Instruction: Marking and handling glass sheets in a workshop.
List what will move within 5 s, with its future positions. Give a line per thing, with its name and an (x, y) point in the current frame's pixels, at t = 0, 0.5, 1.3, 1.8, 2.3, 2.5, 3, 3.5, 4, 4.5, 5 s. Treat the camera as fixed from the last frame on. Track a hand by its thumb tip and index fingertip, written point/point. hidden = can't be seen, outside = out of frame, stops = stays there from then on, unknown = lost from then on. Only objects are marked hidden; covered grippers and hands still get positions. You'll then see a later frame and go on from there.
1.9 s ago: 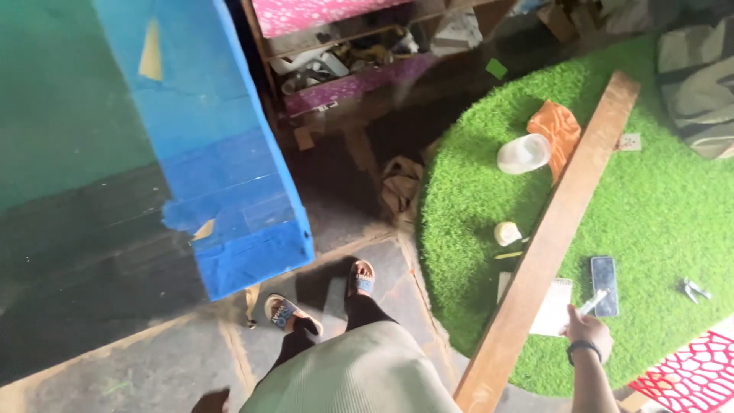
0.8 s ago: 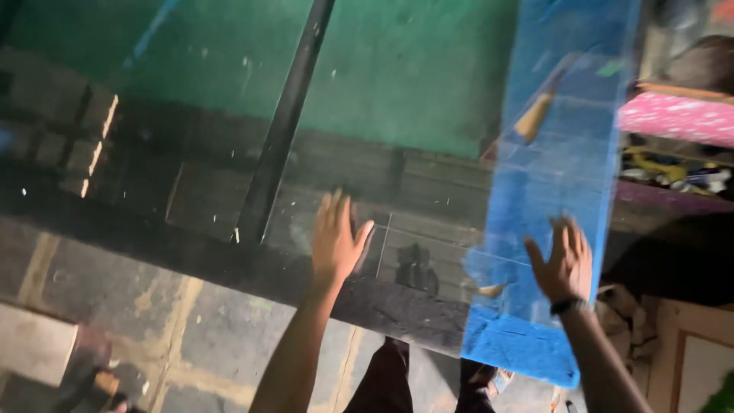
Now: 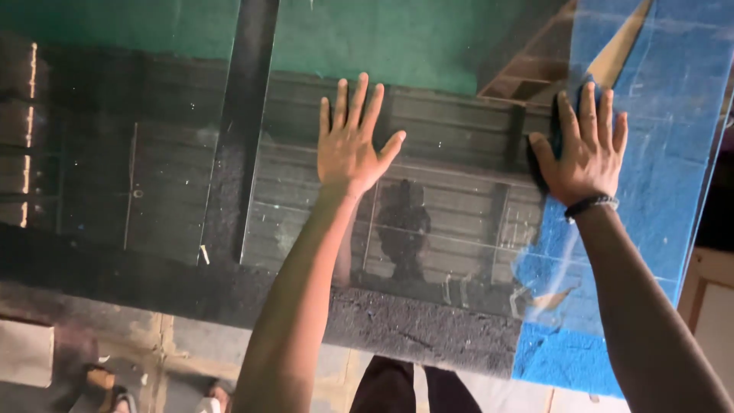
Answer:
large clear glass sheet: (482, 126) (492, 130) (488, 121) (498, 98) (496, 90) (494, 86) (493, 97) (504, 105) (504, 96) (504, 124) (511, 112)
left hand: (404, 137)/(380, 88) (406, 156)/(380, 105) (350, 249)/(329, 227) (303, 270)/(310, 266) (299, 272)/(306, 267) (298, 274)/(306, 268) (291, 278)/(295, 267) (295, 278)/(301, 266) (294, 279)/(301, 282) (302, 296)/(306, 286) (309, 292)/(316, 278)
right hand: (535, 146)/(565, 105) (537, 160)/(570, 115) (609, 243)/(611, 234) (565, 359)/(539, 345) (560, 351)/(544, 339) (558, 358)/(542, 346) (555, 361)/(542, 345) (559, 362)/(543, 349) (552, 358)/(540, 349) (559, 350)/(549, 342) (561, 360)/(552, 358)

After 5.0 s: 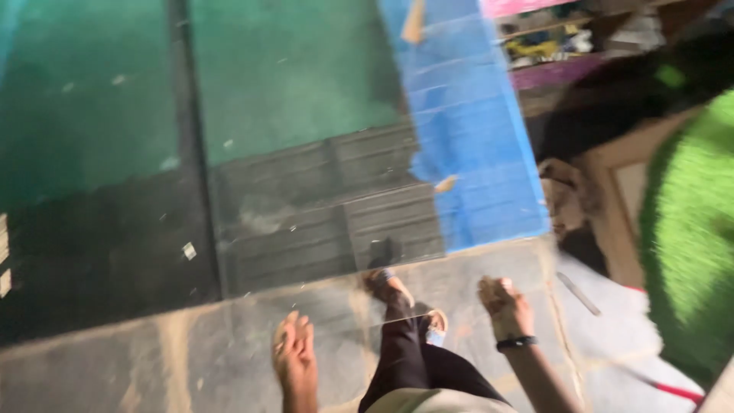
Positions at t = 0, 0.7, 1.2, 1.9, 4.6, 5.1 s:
large clear glass sheet: (361, 135) (354, 127) (360, 147) (368, 140) hidden (340, 82)
right hand: (501, 283)/(496, 286) (505, 276)/(491, 276) (494, 267)/(486, 268) (507, 267)/(495, 267) outside outside

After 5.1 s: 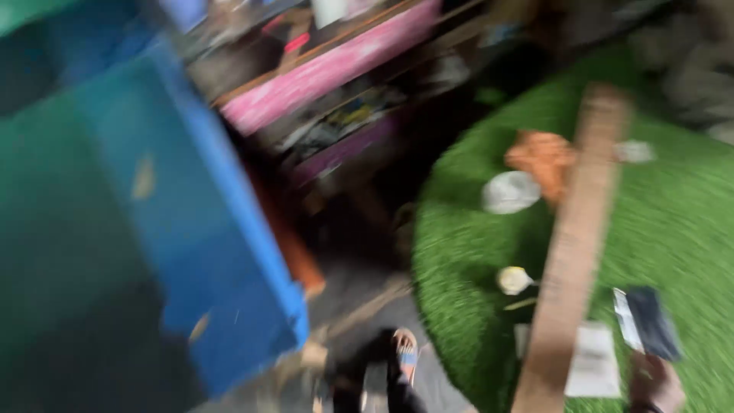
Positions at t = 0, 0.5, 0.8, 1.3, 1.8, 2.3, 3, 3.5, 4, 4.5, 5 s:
large clear glass sheet: (97, 258) (117, 288) (111, 299) (126, 308) stops
pen-shaped glass cutter: (628, 324) (469, 317) (372, 312) (330, 318) (320, 322) (316, 324) (314, 328) (316, 329) (327, 323) stops

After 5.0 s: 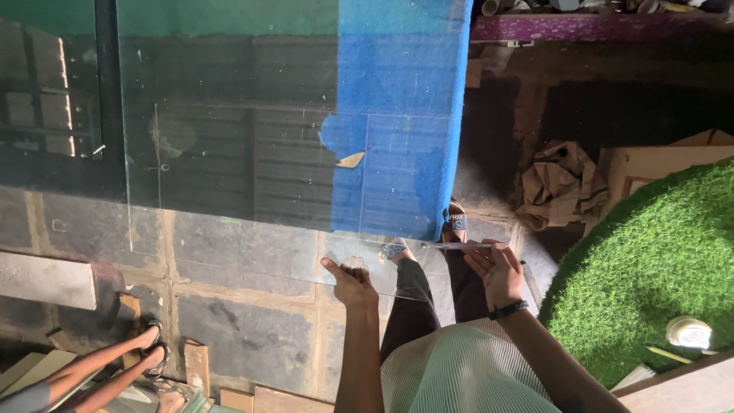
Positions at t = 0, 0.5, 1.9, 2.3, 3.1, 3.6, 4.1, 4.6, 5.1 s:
large clear glass sheet: (289, 109) (260, 69) (310, 84) (308, 83) (327, 81) (291, 84) (293, 57) (295, 65) (300, 80)
pen-shaped glass cutter: (458, 245) (640, 350) hidden hidden hidden hidden (708, 320) hidden hidden
left hand: (322, 262)/(346, 272) (296, 255)/(322, 263) (306, 286)/(350, 274) (308, 284)/(350, 274) (249, 285)/(275, 280) (213, 241)/(209, 229) (185, 228)/(210, 237) (180, 234)/(206, 240) (189, 238)/(196, 240)
right hand: (499, 245)/(485, 242) (669, 326)/(647, 325) (452, 103)/(466, 120) (451, 102)/(463, 122) (523, 266)/(499, 280) (447, 286)/(424, 267) (439, 277)/(418, 253) (440, 282)/(418, 261) (444, 292)/(423, 268)

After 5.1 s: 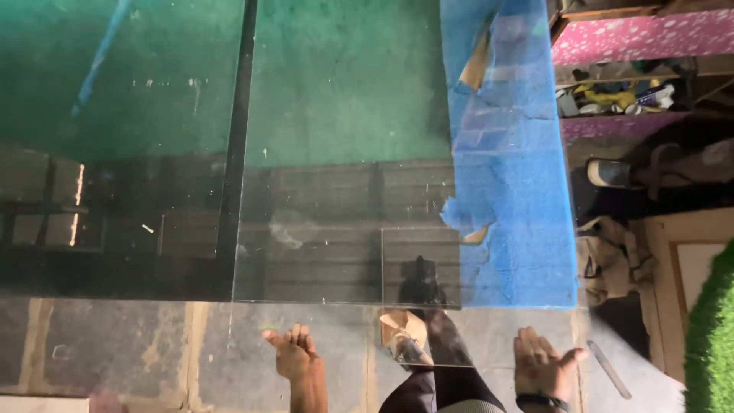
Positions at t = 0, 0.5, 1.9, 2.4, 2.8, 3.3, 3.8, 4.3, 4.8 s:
large clear glass sheet: (401, 163) (405, 170) (383, 174) (406, 176) (415, 170) (422, 169) (442, 179) (439, 178) (440, 166)
left hand: (275, 333)/(285, 335) (263, 329)/(284, 337) (254, 349)/(254, 352) (292, 344)/(312, 333) (302, 341)/(322, 329) (303, 340)/(322, 329) (301, 336)/(317, 338) (297, 334)/(313, 349) (301, 323)/(325, 321)
right hand: (589, 351)/(540, 332) (595, 352)/(548, 338) (567, 359)/(525, 349) (582, 333)/(562, 340) (587, 321)/(562, 336) (604, 319)/(569, 317) (629, 346)/(589, 342) (632, 337)/(589, 333) (609, 345)/(587, 345)

